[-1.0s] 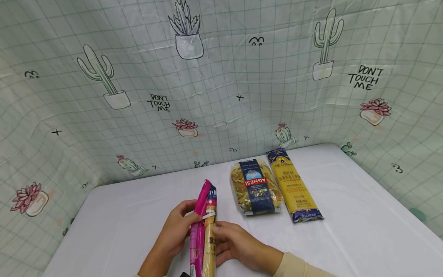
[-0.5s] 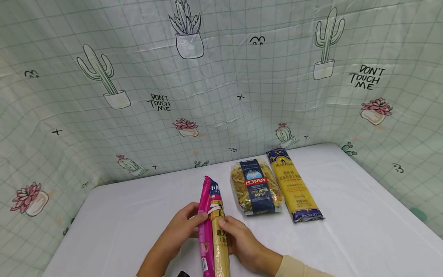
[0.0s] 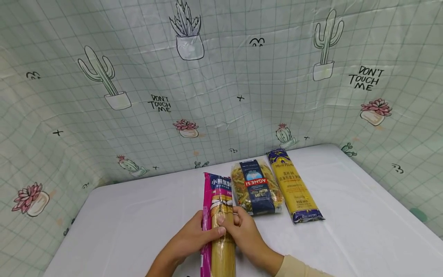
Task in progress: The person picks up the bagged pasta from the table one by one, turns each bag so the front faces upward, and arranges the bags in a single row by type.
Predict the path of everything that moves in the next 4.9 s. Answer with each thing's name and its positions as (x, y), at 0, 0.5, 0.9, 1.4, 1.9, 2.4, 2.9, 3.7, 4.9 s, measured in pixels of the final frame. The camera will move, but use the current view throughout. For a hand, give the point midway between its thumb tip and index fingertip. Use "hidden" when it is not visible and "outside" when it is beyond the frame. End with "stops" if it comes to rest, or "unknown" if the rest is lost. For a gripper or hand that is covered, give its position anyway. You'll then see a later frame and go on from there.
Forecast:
purple spaghetti bag: (219, 228) (216, 228) (213, 226) (208, 221) (198, 216) (210, 208) (209, 208) (213, 202) (213, 206)
left hand: (222, 217) (219, 214) (218, 212) (210, 204) (200, 199) (208, 207) (212, 209) (207, 202) (201, 205)
right hand: (223, 211) (226, 206) (227, 208) (223, 215) (207, 239) (213, 226) (215, 225) (218, 220) (224, 217)

